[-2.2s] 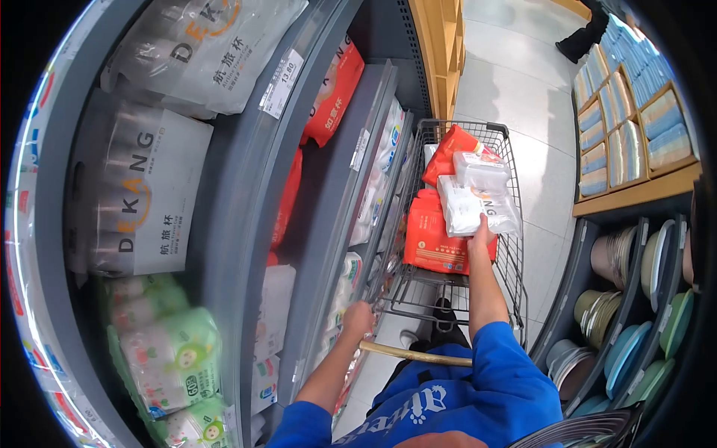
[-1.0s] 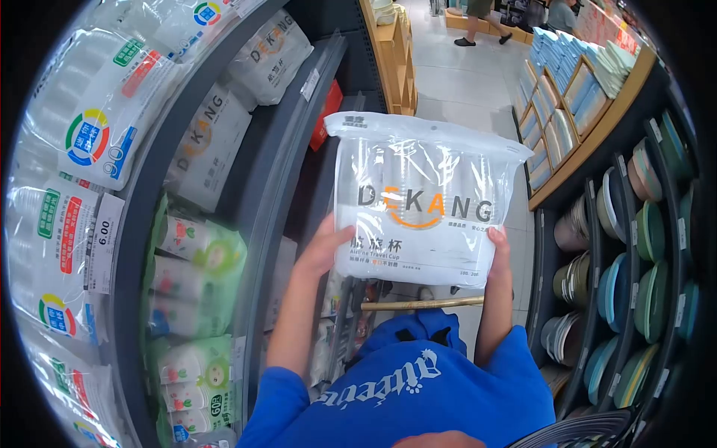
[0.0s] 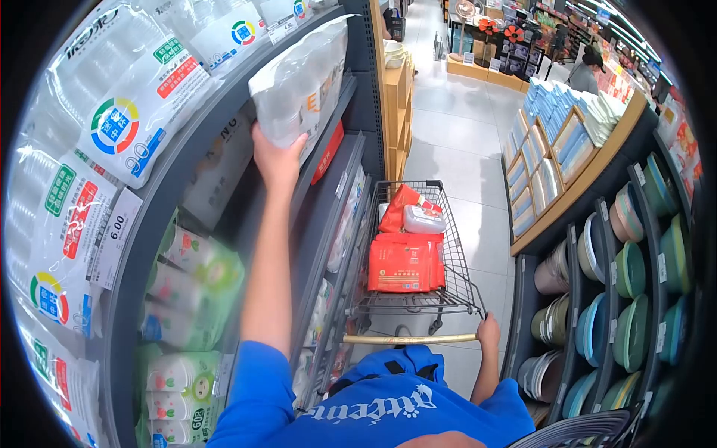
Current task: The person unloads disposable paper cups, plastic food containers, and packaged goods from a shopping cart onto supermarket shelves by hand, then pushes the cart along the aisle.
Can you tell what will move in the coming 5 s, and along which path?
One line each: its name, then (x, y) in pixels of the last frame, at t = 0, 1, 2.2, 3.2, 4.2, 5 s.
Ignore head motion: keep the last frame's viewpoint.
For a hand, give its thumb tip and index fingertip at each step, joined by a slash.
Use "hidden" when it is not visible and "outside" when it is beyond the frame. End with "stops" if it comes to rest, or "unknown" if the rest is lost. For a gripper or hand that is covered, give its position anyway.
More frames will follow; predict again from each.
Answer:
wire shopping cart: (414, 263) (416, 262) (415, 261) (424, 259) (412, 281) (432, 312)
left hand: (304, 135)/(265, 117) (296, 113)/(259, 109) (303, 122)/(299, 110) (404, 322)/(405, 317) (368, 355)/(366, 343) (371, 368)/(367, 354)
right hand: (483, 321)/(488, 316) (486, 319)/(490, 318) (486, 318)/(490, 319) (482, 318)/(487, 317) (436, 357)/(448, 343) (431, 392)/(447, 365)

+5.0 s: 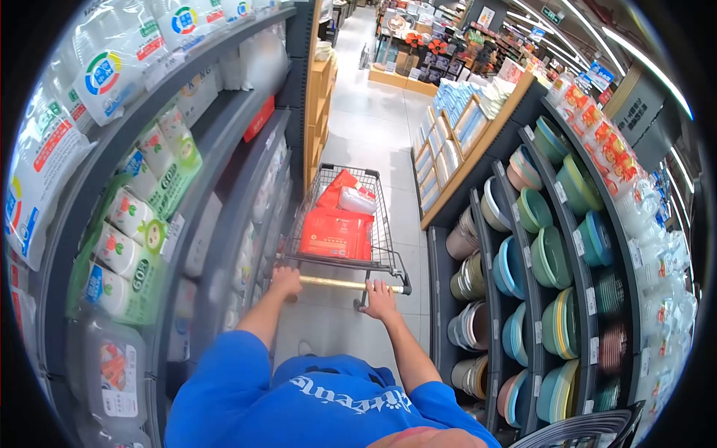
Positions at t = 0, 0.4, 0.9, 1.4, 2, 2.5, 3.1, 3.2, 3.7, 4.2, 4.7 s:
wire shopping cart: (347, 230) (361, 254) (366, 276) (353, 293) (317, 326) (295, 353) (304, 402) (309, 414) (322, 434) outside outside
left hand: (299, 288)/(294, 276) (301, 316)/(294, 303) (311, 346)/(301, 340) (323, 373)/(317, 362) (301, 411)/(297, 395) (269, 430)/(269, 412) outside/(275, 445) outside outside outside outside
right hand: (360, 311)/(369, 281) (372, 331)/(378, 304) (380, 354)/(384, 332) (393, 349)/(391, 347) (377, 387)/(378, 385) (346, 418)/(345, 415) (348, 445)/(346, 441) outside/(350, 447) outside outside outside

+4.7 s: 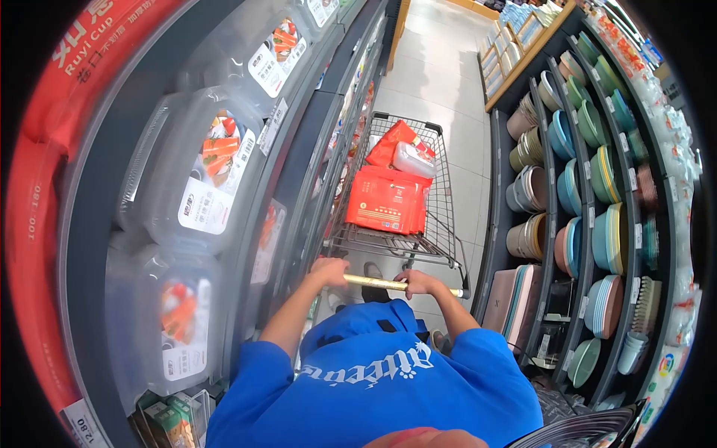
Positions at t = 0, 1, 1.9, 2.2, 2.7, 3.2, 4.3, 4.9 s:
wire shopping cart: (400, 202) (403, 189) (408, 189) (411, 194) (424, 187) stops
red DEKANG pack of paper cups: (382, 204) (387, 195) (394, 182) (407, 177) (426, 131) (367, 183) (403, 202) (403, 195)
left hand: (344, 288)/(346, 269) (347, 280)/(346, 274) (348, 280)/(346, 271) (353, 280)/(352, 268) (407, 235)/(369, 198) (364, 225)/(338, 210) (388, 223)/(356, 211) (372, 246)/(360, 237)
right hand: (409, 299)/(397, 283) (419, 213)/(421, 216) (399, 198)/(403, 195) (427, 199)/(425, 193) (432, 198)/(459, 168) (380, 269)/(375, 234) (433, 203)/(426, 202) (427, 205)/(427, 204)

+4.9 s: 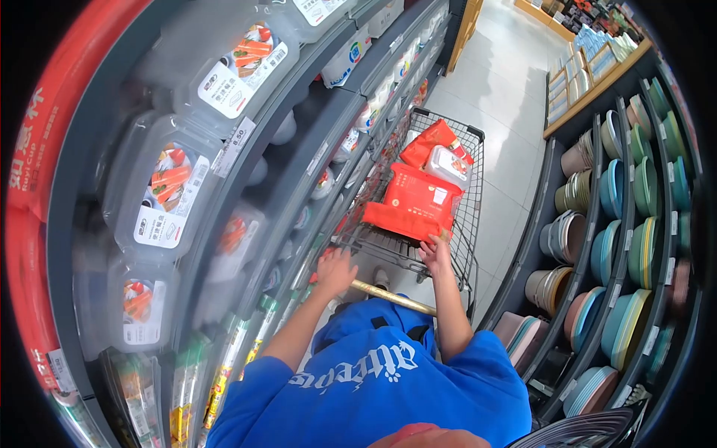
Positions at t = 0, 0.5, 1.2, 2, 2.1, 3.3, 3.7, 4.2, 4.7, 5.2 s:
wire shopping cart: (426, 213) (428, 203) (424, 186) (420, 181) (421, 180) (424, 184) (429, 181) (429, 188) (286, 275) (286, 275)
red DEKANG pack of paper cups: (408, 218) (420, 237) (428, 211) stops
pack of clear plastic food containers: (449, 167) (449, 167) (448, 165) (448, 164) (449, 164) (442, 158) (413, 176) (395, 199) (331, 257) (282, 275)
left hand: (355, 266)/(347, 253) (353, 261)/(344, 256) (351, 258)/(348, 256) (351, 260)/(349, 258) (352, 259)/(349, 257) (352, 258)/(350, 255) (353, 255)/(348, 254) (352, 253)/(347, 250) (268, 240)/(294, 212) (252, 305)/(232, 239)
right hand: (431, 236)/(433, 234) (458, 236)/(456, 236) (450, 178)/(444, 190) (450, 175)/(442, 182) (450, 174)/(442, 181) (452, 170)/(444, 163) (430, 185)/(410, 179) (409, 221)/(383, 213) (365, 281)/(356, 215) (328, 280)/(332, 183)

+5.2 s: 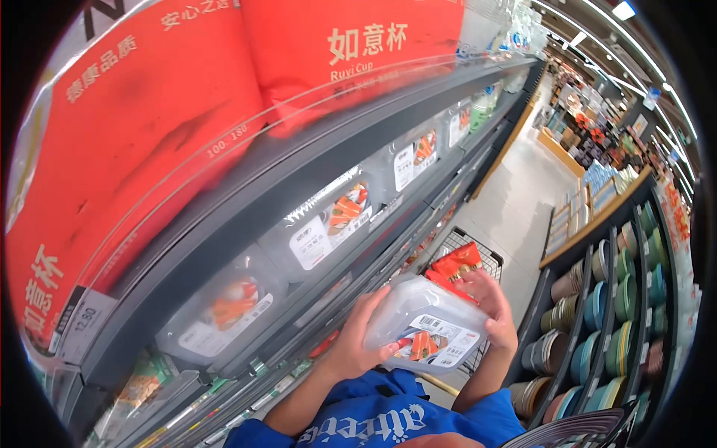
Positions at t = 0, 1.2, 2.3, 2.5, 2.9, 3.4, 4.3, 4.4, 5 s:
wire shopping cart: (462, 286) (462, 286) (462, 286) (462, 286) (458, 307) (466, 297) (475, 275) (475, 275) (478, 263)
pack of clear plastic food containers: (427, 325) (340, 198) (408, 150) stops
left hand: (392, 347)/(380, 287) (306, 241)/(247, 212) (355, 294)/(334, 269) (387, 294)/(382, 274) (384, 322)/(379, 310) (385, 320)/(381, 311) (409, 308)/(409, 303) (408, 306)/(407, 302) (412, 294)/(414, 286)
right hand: (489, 323)/(476, 268) (394, 139)/(383, 138) (440, 260)/(459, 240) (468, 340)/(488, 329) (481, 383)/(487, 386) (486, 381)/(490, 382) (483, 344)/(482, 340) (484, 343)/(482, 341) (488, 331)/(486, 330)

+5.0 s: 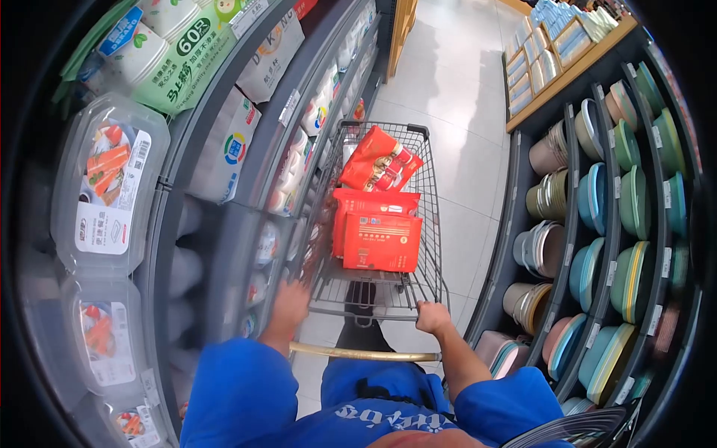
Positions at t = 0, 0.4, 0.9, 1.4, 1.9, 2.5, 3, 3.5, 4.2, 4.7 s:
wire shopping cart: (379, 230) (375, 208) (375, 189) (377, 186) (380, 175) (382, 164) (390, 160) (395, 145) (403, 129) (408, 112)
left hand: (303, 309)/(303, 295) (302, 288)/(302, 280) (303, 276)/(304, 269) (304, 273)/(305, 266) (308, 264)/(308, 258) (314, 253)/(313, 248) (319, 248)/(318, 243) (324, 233)/(323, 229) (332, 218)/(331, 213) (339, 199)/(337, 195)
right hand: (423, 318)/(422, 311) (424, 302)/(424, 296) (426, 294)/(425, 287) (427, 292)/(426, 284) (431, 283)/(430, 275) (437, 274)/(436, 266) (442, 266)/(440, 259) (448, 253)/(446, 247) (454, 236)/(452, 230) (460, 215)/(457, 211)

